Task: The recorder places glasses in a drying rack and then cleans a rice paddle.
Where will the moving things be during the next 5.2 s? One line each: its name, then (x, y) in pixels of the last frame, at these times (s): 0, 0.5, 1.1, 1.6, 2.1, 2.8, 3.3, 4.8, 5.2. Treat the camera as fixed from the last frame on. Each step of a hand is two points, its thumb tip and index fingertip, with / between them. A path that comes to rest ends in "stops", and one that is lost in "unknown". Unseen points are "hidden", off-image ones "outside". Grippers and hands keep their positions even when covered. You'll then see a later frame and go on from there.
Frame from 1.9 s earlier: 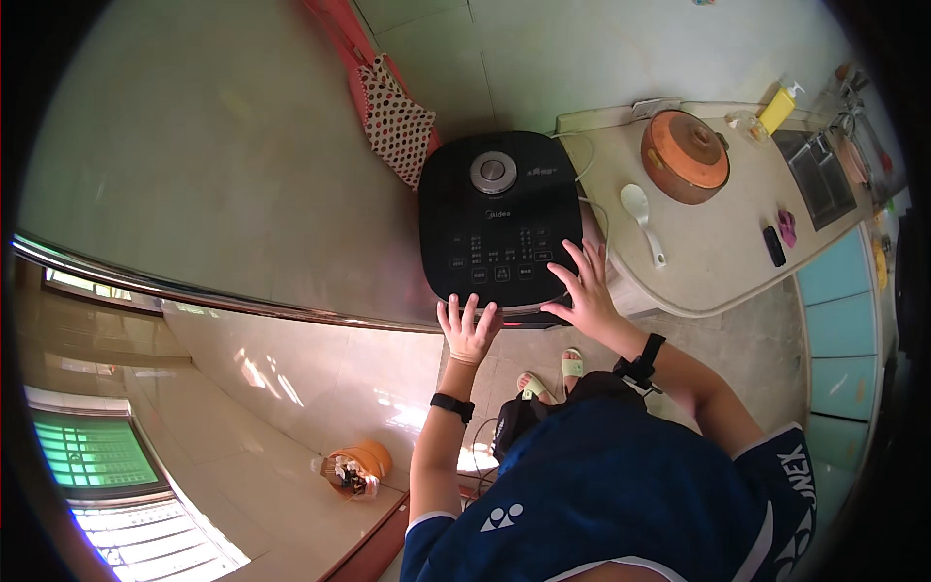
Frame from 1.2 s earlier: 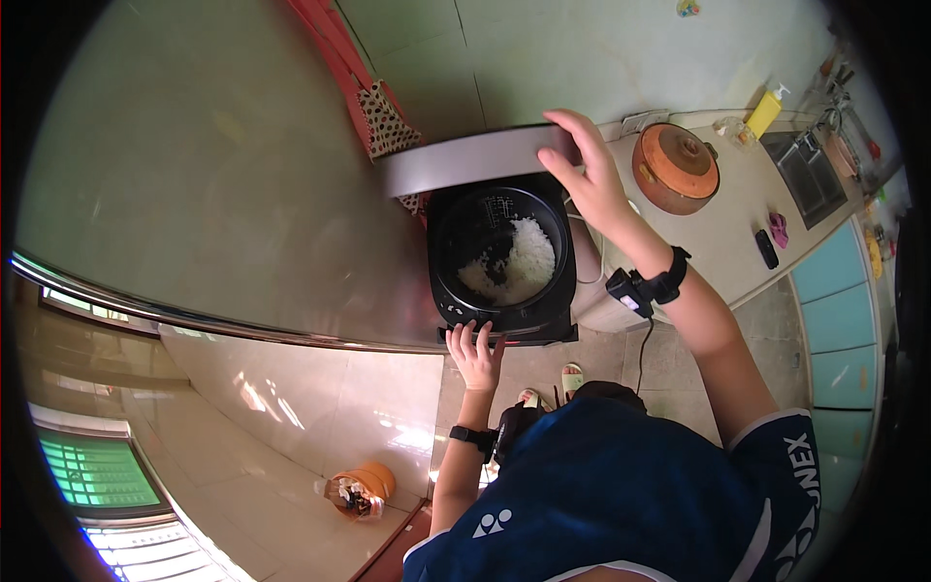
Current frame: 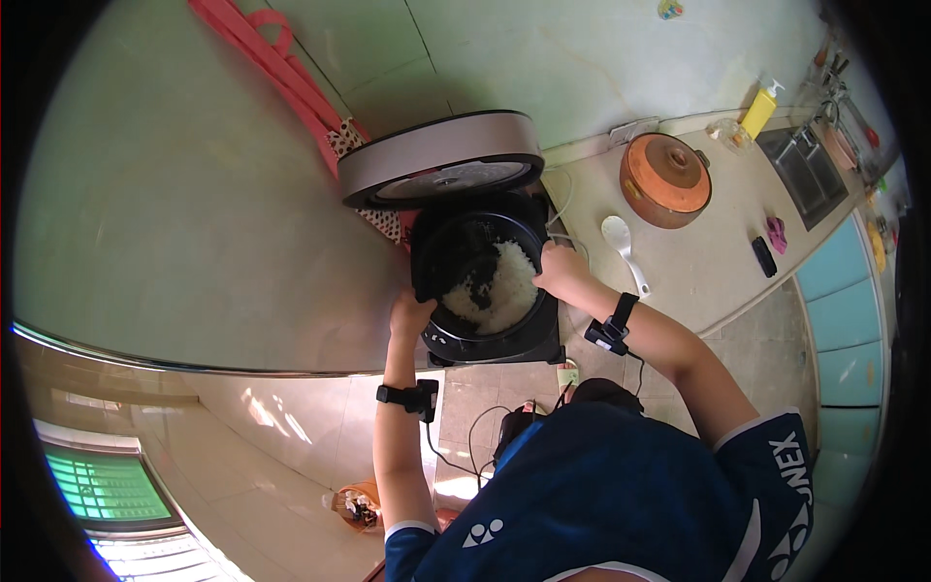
black inner pot with rice: (479, 276) (480, 273) (472, 275) (482, 295) (485, 294) (498, 293) (518, 295) (499, 370) (493, 367)
white rice paddle: (621, 246) (621, 246) (621, 246) (621, 246) (622, 234) (606, 232) (599, 166) (539, 271) (548, 267)
left hand: (432, 302)/(415, 292) (431, 299)/(417, 292) (413, 309)/(409, 293) (420, 342)/(414, 332) (424, 339)/(415, 334) (431, 335)/(418, 340) (467, 359)/(455, 366) (440, 432)/(426, 435) (429, 420)/(417, 420)
right hand: (541, 278)/(553, 257) (543, 272)/(553, 260) (542, 255)/(556, 253) (554, 261)/(564, 259) (607, 253)/(617, 245) (628, 282)/(621, 266) (609, 252)/(604, 225) (583, 335)/(583, 311) (582, 342)/(584, 319)

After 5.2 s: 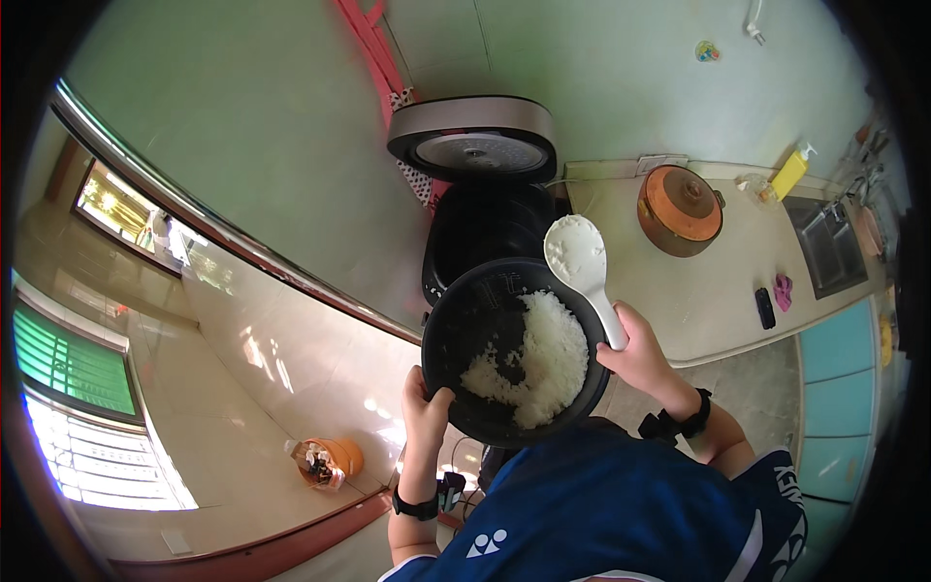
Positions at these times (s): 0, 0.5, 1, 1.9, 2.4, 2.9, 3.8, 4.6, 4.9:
black inner pot with rice: (516, 352) (514, 342) (516, 329) (516, 324) stops
white rice paddle: (585, 272) (588, 273) (598, 271) (607, 269) (610, 269) (619, 280) hidden (515, 303) (526, 300)
left hand: (446, 390)/(435, 389) (444, 364)/(436, 359) (450, 338)/(441, 335) (444, 322)/(437, 329) stops
right hand: (601, 345)/(607, 325) (595, 346)/(608, 336) (594, 339)/(609, 332) (593, 330)/(605, 329) (597, 328)/(608, 326) (611, 340)/(622, 330) (587, 331)/(585, 328) (541, 334)/(542, 333) (553, 316)/(549, 311)

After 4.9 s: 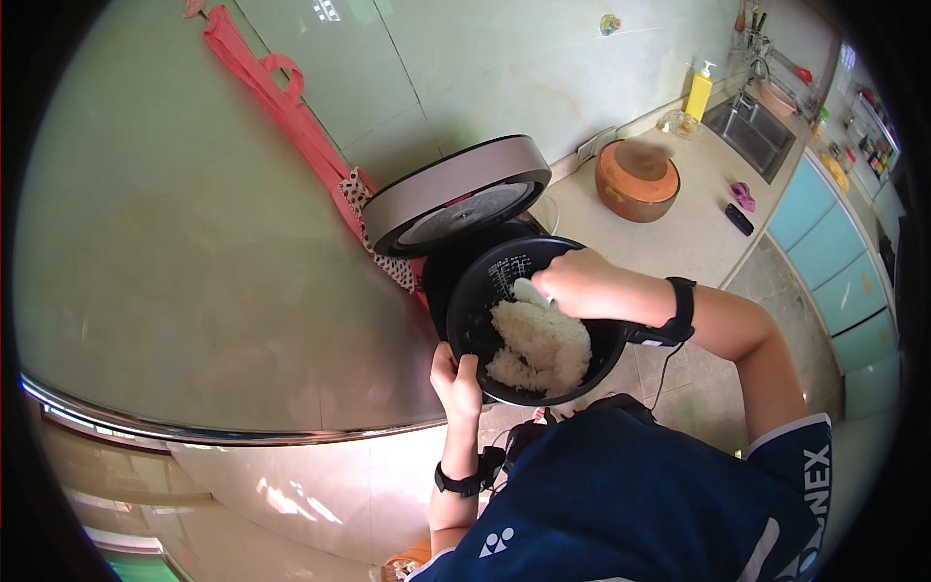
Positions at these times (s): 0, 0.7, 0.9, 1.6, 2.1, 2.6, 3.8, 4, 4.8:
white rice paddle: (532, 292) (576, 281) (574, 296) (568, 297) (564, 288) (560, 279) (538, 320) (543, 296) (571, 253)
right hand: (564, 295)/(558, 294) (614, 287)/(606, 284) (611, 300)/(601, 297) (606, 301)/(594, 300) (597, 310)/(591, 313) (601, 287)/(595, 281) (596, 307)/(592, 302) (609, 301)/(596, 293) (620, 298)/(630, 287)

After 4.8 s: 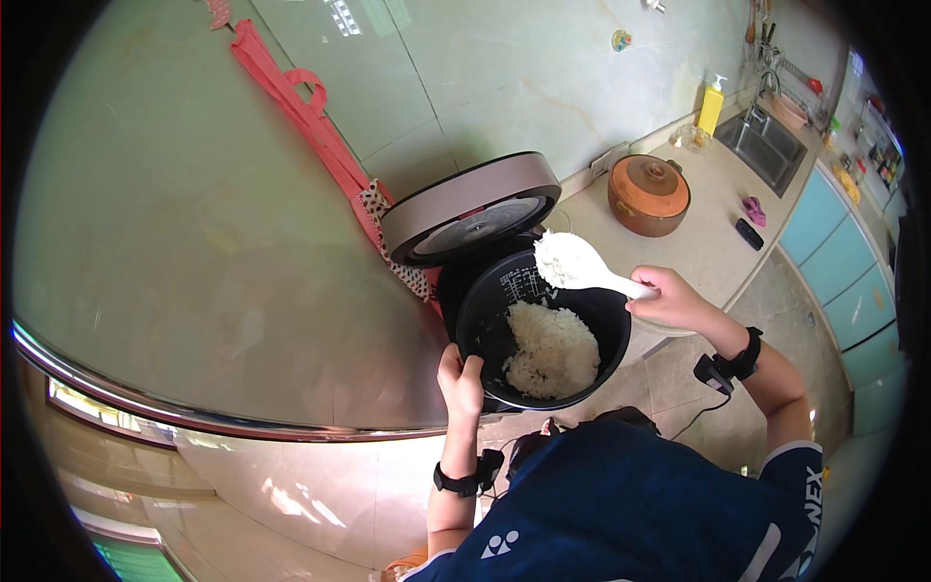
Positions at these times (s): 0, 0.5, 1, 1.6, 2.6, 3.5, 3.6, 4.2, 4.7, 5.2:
rice cooker lid: (470, 211) (470, 211) (470, 211) (470, 211) (481, 201) (509, 307) (508, 308) (516, 285) stops
black inner pot with rice: (543, 327) (542, 323) (517, 302) (510, 308) (521, 300) hidden hidden hidden hidden hidden
white rice paddle: (582, 266) (569, 267) (550, 263) (537, 280) (639, 287) (574, 293) (568, 305) (547, 309) (735, 290) (798, 266)
left hand: (473, 357)/(468, 366) (472, 346)/(464, 358) (455, 326)/(448, 332) (462, 330)/(452, 329) (461, 225)/(423, 190) (511, 400)/(513, 385) (510, 402)/(513, 388) (497, 404)/(499, 388) (681, 335)/(684, 324) (781, 308)/(780, 309)
right hand: (629, 312)/(639, 301) (614, 314)/(617, 300) (584, 312)/(594, 302) (569, 319)/(577, 312) (647, 336)/(644, 323) (590, 341)/(583, 318) (588, 345)/(582, 325) (582, 351)/(575, 330) (742, 332)/(735, 329) (801, 297)/(792, 298)

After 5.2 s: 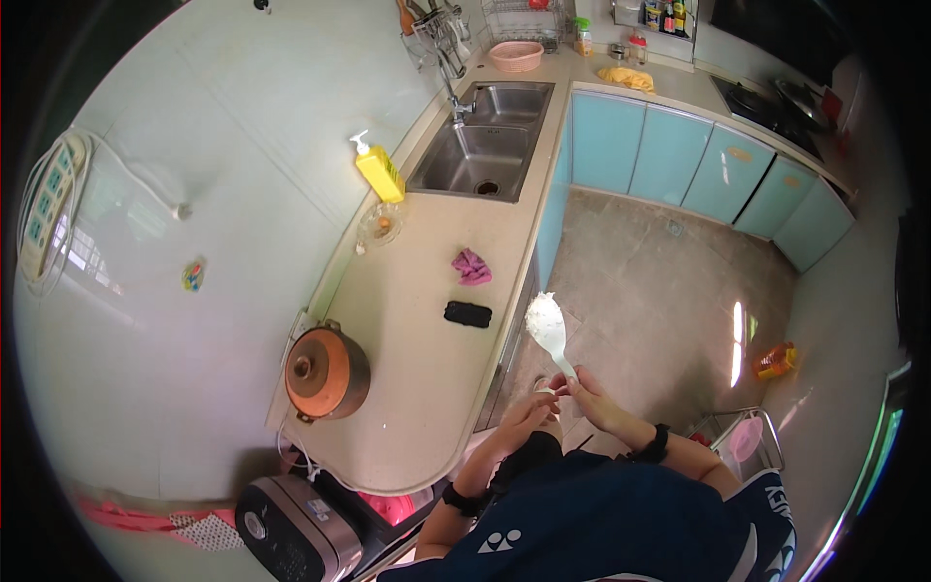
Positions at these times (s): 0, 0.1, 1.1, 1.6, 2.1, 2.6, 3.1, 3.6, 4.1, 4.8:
white rice paddle: (550, 332) (545, 296) (510, 154) (490, 137) (478, 141) (477, 139) (479, 144) (485, 153) (491, 160) (497, 163)
brown scrubbing rag: hidden hidden (524, 132) (524, 132) hidden hidden hidden hidden (514, 130) (483, 102)
left hand: (543, 407)/(549, 399) (564, 361)/(571, 356) (550, 163)/(540, 164) (502, 151)/(506, 156) (497, 147)/(499, 151) (496, 143)/(498, 146) (495, 148)/(499, 150) (500, 156)/(504, 158) (509, 161)/(512, 163) (510, 163)/(516, 166)
right hand: (569, 378)/(558, 379) (567, 333)/(556, 341) (538, 162)/(537, 169) (515, 124)/(515, 130) (477, 113)/(474, 114) (484, 121)/(481, 121) (483, 122)/(481, 123) (524, 158)/(522, 160) (519, 143)/(517, 148) (480, 117)/(478, 118)

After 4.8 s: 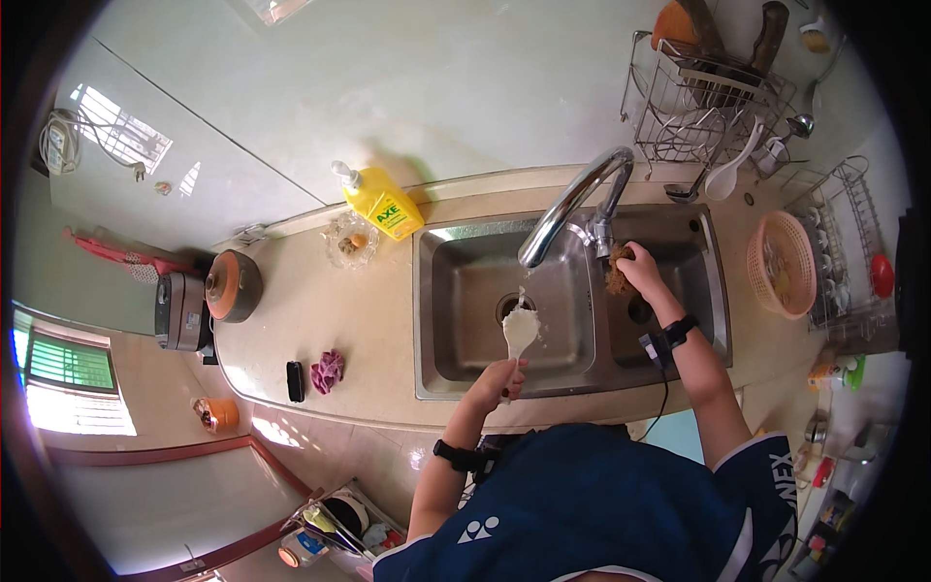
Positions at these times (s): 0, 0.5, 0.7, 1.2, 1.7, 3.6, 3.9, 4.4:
brown scrubbing rag: (618, 272) (527, 327) (539, 323) (536, 300) (562, 292) (535, 323) (533, 309) (564, 310)
left hand: (513, 358)/(524, 362) (516, 361)/(526, 366) (522, 364)/(532, 370) (526, 359)/(532, 364) (522, 363)/(533, 369) (514, 365)/(503, 355) stops
right hand: (618, 262)/(621, 253) (531, 335)/(529, 320) (531, 325)/(535, 316) (527, 304)/(532, 298) (558, 286)/(560, 282) (538, 318)/(537, 311) (525, 304)/(532, 300) (564, 296)/(566, 293)

